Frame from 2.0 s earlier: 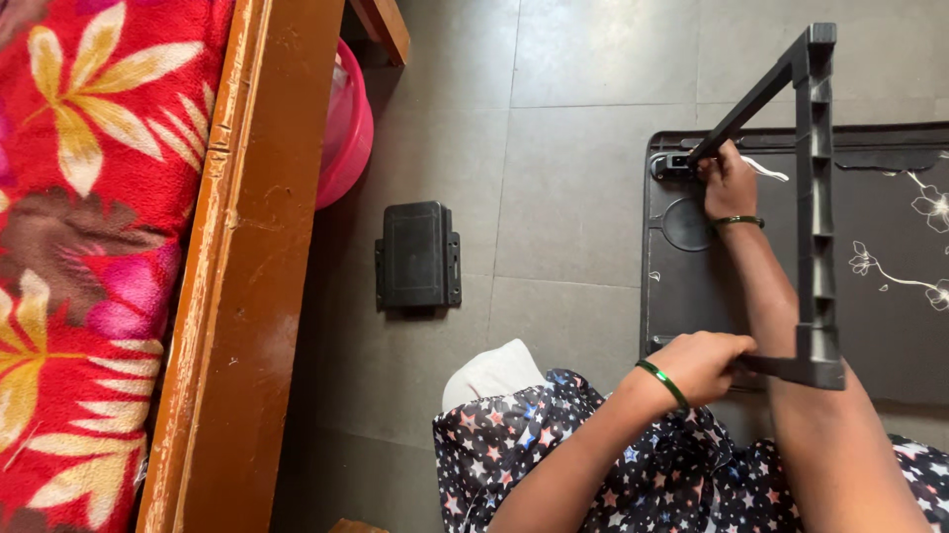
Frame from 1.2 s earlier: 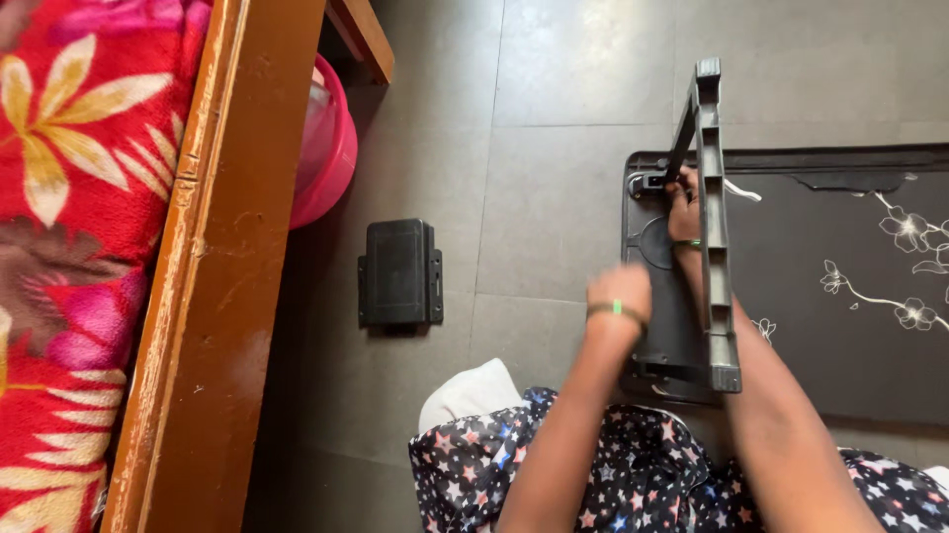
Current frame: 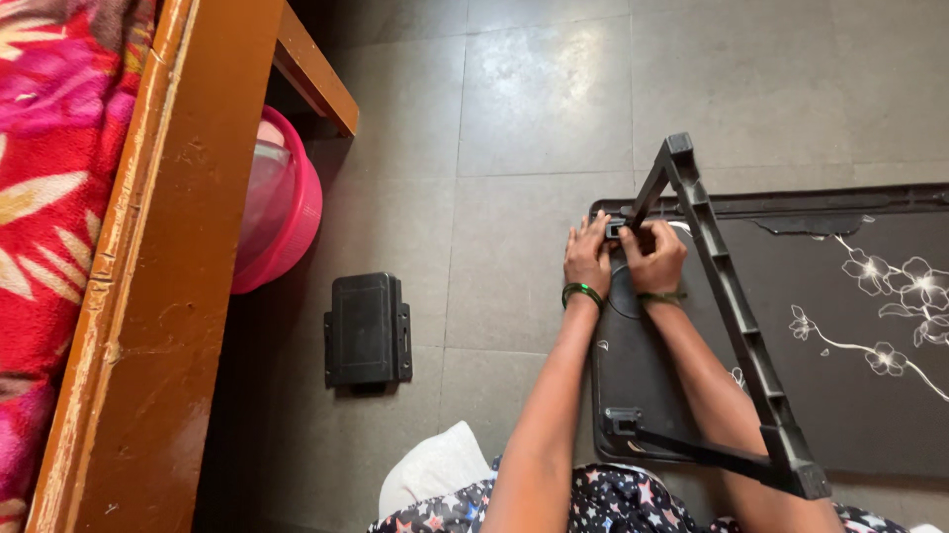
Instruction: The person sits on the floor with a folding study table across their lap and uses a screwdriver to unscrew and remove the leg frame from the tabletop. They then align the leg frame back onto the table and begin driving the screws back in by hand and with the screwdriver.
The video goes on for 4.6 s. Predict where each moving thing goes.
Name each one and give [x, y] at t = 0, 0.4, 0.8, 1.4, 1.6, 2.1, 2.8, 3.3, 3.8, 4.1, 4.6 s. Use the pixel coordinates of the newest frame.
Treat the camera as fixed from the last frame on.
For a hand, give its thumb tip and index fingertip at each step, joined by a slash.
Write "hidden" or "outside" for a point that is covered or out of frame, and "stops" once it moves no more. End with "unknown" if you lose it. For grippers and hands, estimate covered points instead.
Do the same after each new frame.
black U-shaped table leg frame: [734, 303] [724, 310] [743, 306] [729, 317] [689, 326] [733, 311] [756, 299] [701, 304] [641, 264] [632, 273] [646, 297]
left hand: [610, 239]/[609, 208] [613, 242]/[612, 215] [624, 242]/[613, 218] [620, 243]/[612, 214] [614, 243]/[610, 214] [613, 245]/[612, 218] [618, 241]/[609, 218] [623, 238]/[605, 205] [609, 348]/[601, 300] [628, 446]/[632, 401] [635, 453]/[644, 430]
right hand: [623, 224]/[637, 230] [620, 223]/[634, 233] [621, 194]/[623, 201] [618, 190]/[623, 210] [606, 195]/[606, 205] [619, 185]/[624, 217] [628, 177]/[631, 204] [590, 192]/[602, 215] [664, 365]/[657, 350] [658, 448]/[646, 428] [643, 443]/[634, 429]

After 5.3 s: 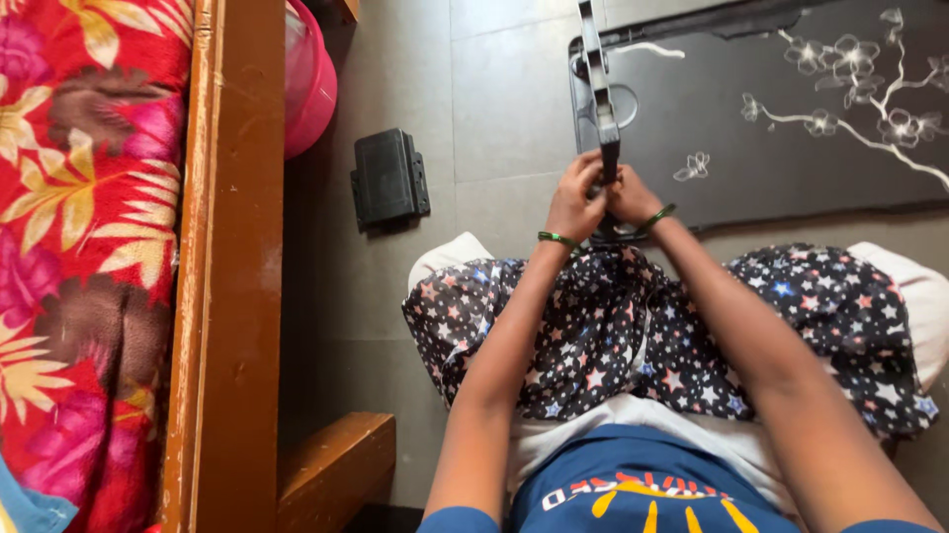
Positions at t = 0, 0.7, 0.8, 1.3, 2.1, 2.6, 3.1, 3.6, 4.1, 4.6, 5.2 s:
black U-shaped table leg frame: [598, 74] [648, 54] [651, 51] [695, 58] [716, 52] [782, 53] [786, 42] [737, 69] [629, 88] [636, 86] [624, 69]
left hand: [609, 184]/[611, 161] [658, 164]/[663, 145] [657, 170]/[661, 146] [607, 223]/[595, 192] [613, 222]/[610, 201] [615, 222]/[609, 202] [617, 221]/[611, 200] [616, 225]/[615, 204] [605, 210]/[611, 204] [609, 213]/[606, 206] [637, 207]/[626, 201]
right hand: [589, 184]/[582, 181] [596, 174]/[594, 149] [595, 169]/[599, 141] [610, 177]/[609, 183] [629, 170]/[632, 196] [665, 163]/[673, 191] [676, 159]/[684, 189] [644, 179]/[650, 204] [607, 190]/[610, 205] [597, 194]/[616, 214] [675, 233]/[680, 210]

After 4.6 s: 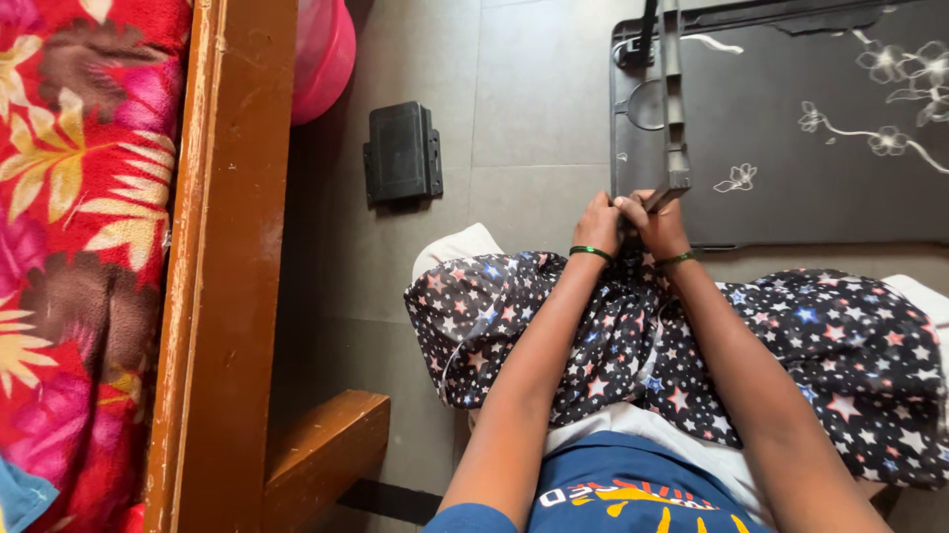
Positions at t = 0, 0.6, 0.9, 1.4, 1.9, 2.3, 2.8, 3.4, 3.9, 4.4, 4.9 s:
black tabletop with white flower print: [845, 126] [858, 127] [863, 120] [869, 129] [880, 125] [889, 134] [882, 189] [828, 306] [811, 316] [817, 328] [848, 351]
black U-shaped table leg frame: [673, 81] [662, 61] [664, 38] [664, 37] [684, 18] outside [618, 1] [568, 68] [484, 105] [566, 66] [576, 45]
left hand: [626, 215]/[625, 207] [657, 213]/[646, 205] [660, 214]/[653, 201] [664, 213]/[650, 204] [669, 214]/[654, 203] [660, 202]/[645, 194] [642, 222]/[622, 215] [597, 143]/[609, 153] [523, 145]/[542, 182] [611, 131]/[620, 184] [607, 143]/[640, 162]
right hand: [616, 196]/[634, 219] [694, 245]/[703, 221] [703, 262]/[717, 207] [687, 264]/[706, 209] [705, 244]/[708, 198] [785, 217]/[780, 183] [825, 274]/[802, 251] [831, 353]/[828, 311] [861, 365]/[842, 329] unknown

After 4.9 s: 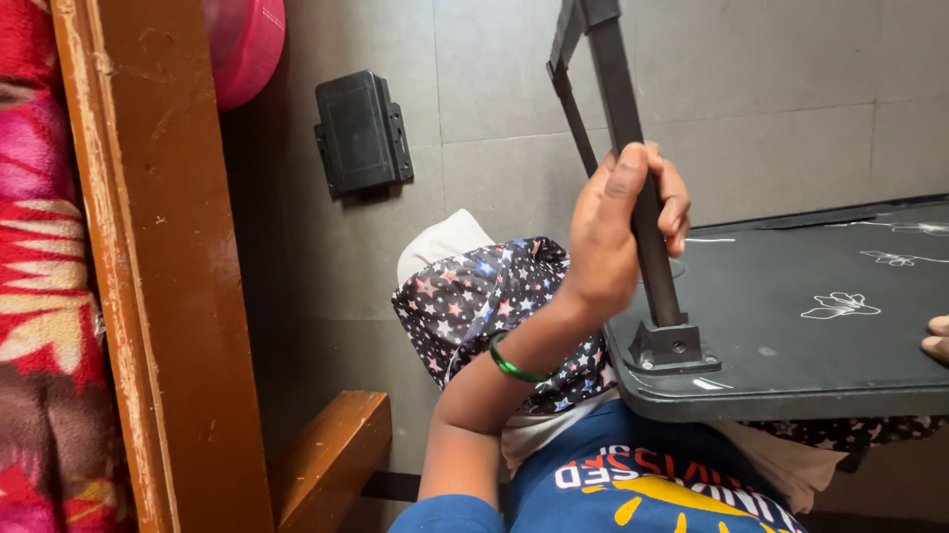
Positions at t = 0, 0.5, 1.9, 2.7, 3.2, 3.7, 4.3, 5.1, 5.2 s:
black tabletop with white flower print: [845, 308] [850, 309] outside outside outside outside [852, 285] stops
black U-shaped table leg frame: [578, 30] [541, 46] [519, 46] [522, 47] [529, 48] [544, 41] [539, 19] stops
silver screw: hidden hidden hidden hidden hidden hidden [740, 206] [731, 180] [728, 184]
left hand: [622, 149]/[658, 166] [596, 159]/[635, 179] [602, 255]/[617, 224] [592, 232]/[613, 201] [604, 243]/[617, 205] [637, 229]/[586, 174] [726, 212]/[746, 166] [678, 170]/[712, 143] [674, 170]/[706, 148]
right hand: [917, 358]/[887, 361] [916, 358]/[893, 365] outside outside outside outside [768, 214]/[742, 193] [755, 186]/[743, 208] [756, 192]/[745, 214]

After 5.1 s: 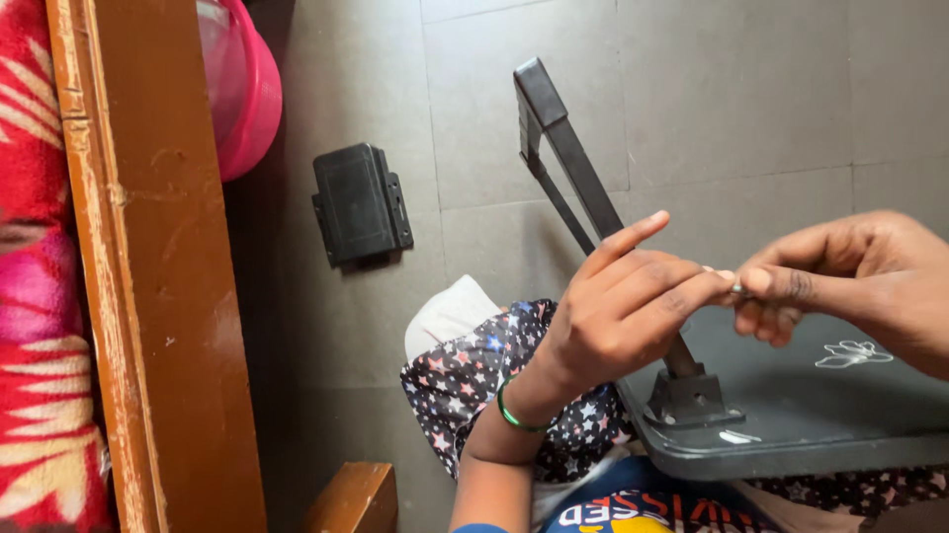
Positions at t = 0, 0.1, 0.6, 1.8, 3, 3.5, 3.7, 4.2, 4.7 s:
left hand: [691, 292]/[725, 276] [687, 291]/[719, 278] [700, 302]/[725, 296] [708, 287]/[713, 280] [707, 292]/[715, 283] [711, 288]/[715, 275] [716, 287]/[718, 272] stops
right hand: [757, 280]/[745, 295] [758, 285]/[748, 301] [768, 283]/[749, 309] [747, 284]/[742, 271] [770, 253]/[742, 287] [753, 228]/[733, 288] [733, 249]/[758, 316] [739, 240]/[742, 281] [742, 218]/[746, 279]

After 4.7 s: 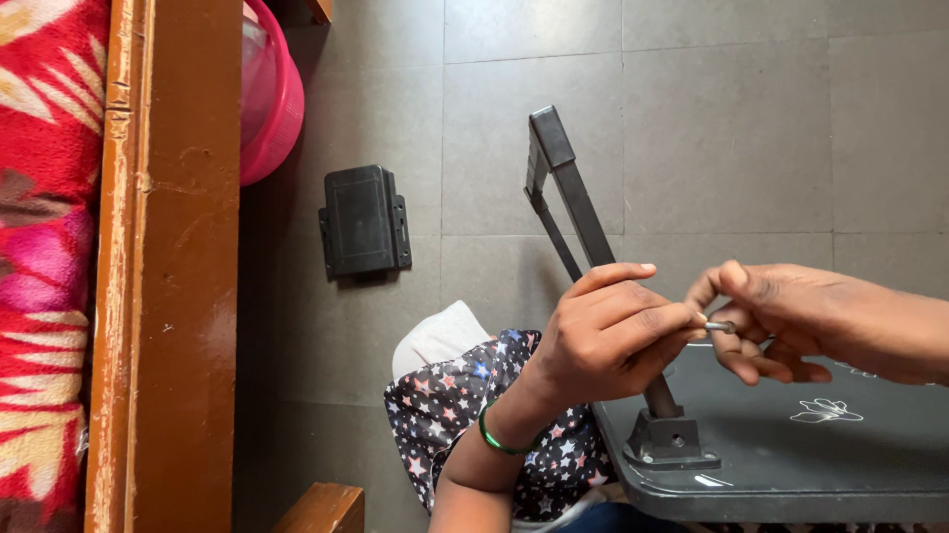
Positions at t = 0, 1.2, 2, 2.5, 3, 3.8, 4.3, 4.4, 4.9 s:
silver screw: [719, 326] [707, 327] [707, 320] [703, 332] [717, 353] [722, 461] [716, 471] [719, 472] [729, 474]
left hand: [694, 332]/[692, 318] [695, 333]/[694, 321] [696, 319]/[668, 311] [702, 342]/[681, 321] [668, 318]/[627, 270] [643, 309]/[567, 249] stops
right hand: [719, 272]/[721, 331] [718, 314]/[736, 349] [723, 303]/[733, 298] [710, 333]/[710, 333] [734, 372]/[700, 343] [774, 512]/[776, 466] outside/[757, 501] outside/[750, 504] [761, 515]/[779, 481]

